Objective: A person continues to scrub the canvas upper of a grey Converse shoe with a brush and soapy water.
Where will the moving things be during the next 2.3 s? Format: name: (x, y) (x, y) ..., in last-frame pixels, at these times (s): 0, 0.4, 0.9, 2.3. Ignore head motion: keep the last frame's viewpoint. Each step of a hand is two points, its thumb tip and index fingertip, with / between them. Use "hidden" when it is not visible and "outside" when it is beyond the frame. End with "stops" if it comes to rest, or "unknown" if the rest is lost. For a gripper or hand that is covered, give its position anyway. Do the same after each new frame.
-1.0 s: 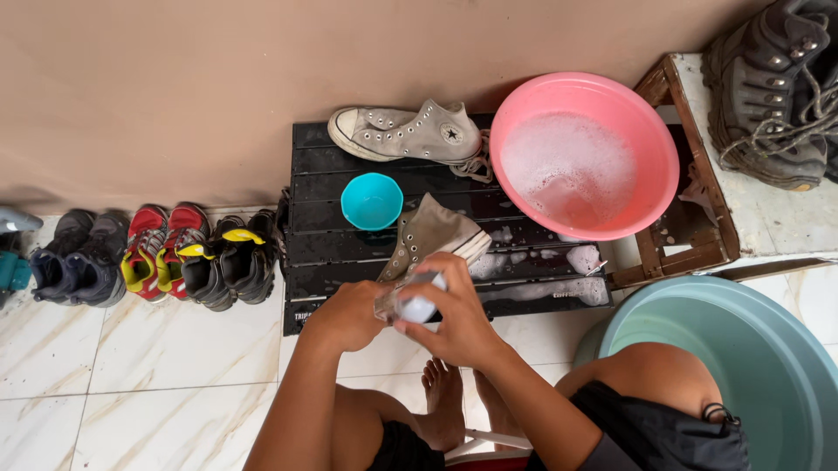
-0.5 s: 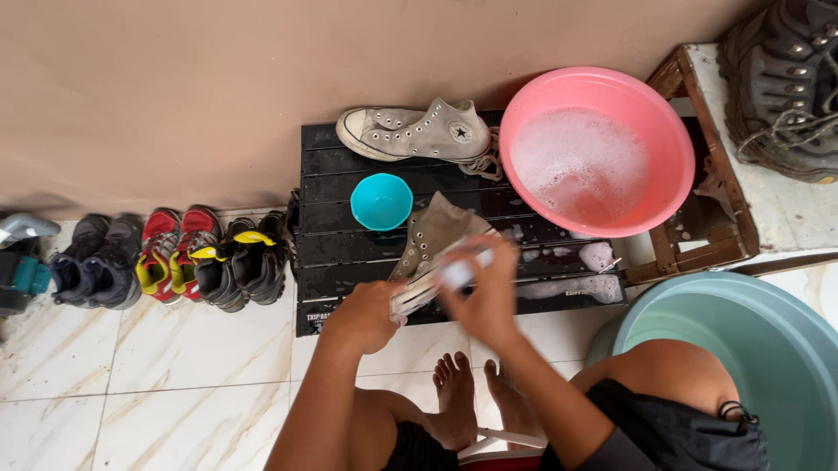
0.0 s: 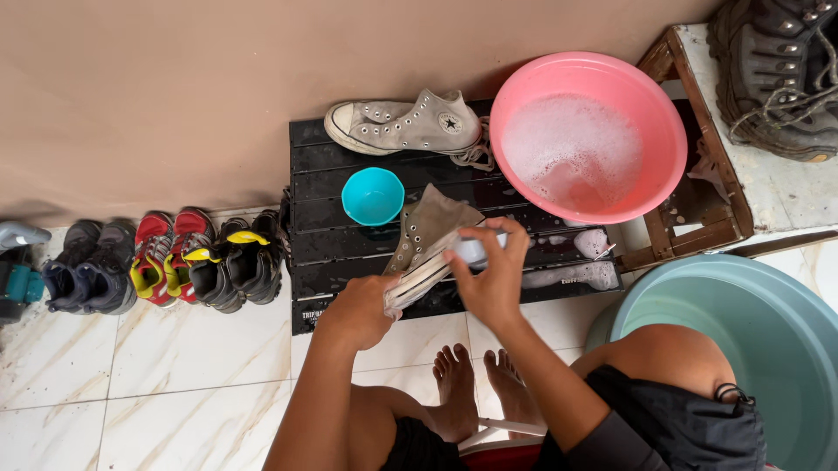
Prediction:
white scrub brush: (478, 246) (424, 296) (464, 254) (443, 281)
left hand: (398, 313)/(407, 280) (393, 318)/(402, 284) (410, 308)/(403, 257) (401, 316)/(411, 280)
right hand: (447, 255)/(463, 237) (401, 322)/(403, 298) (437, 268)/(448, 251) (420, 301)/(423, 275)

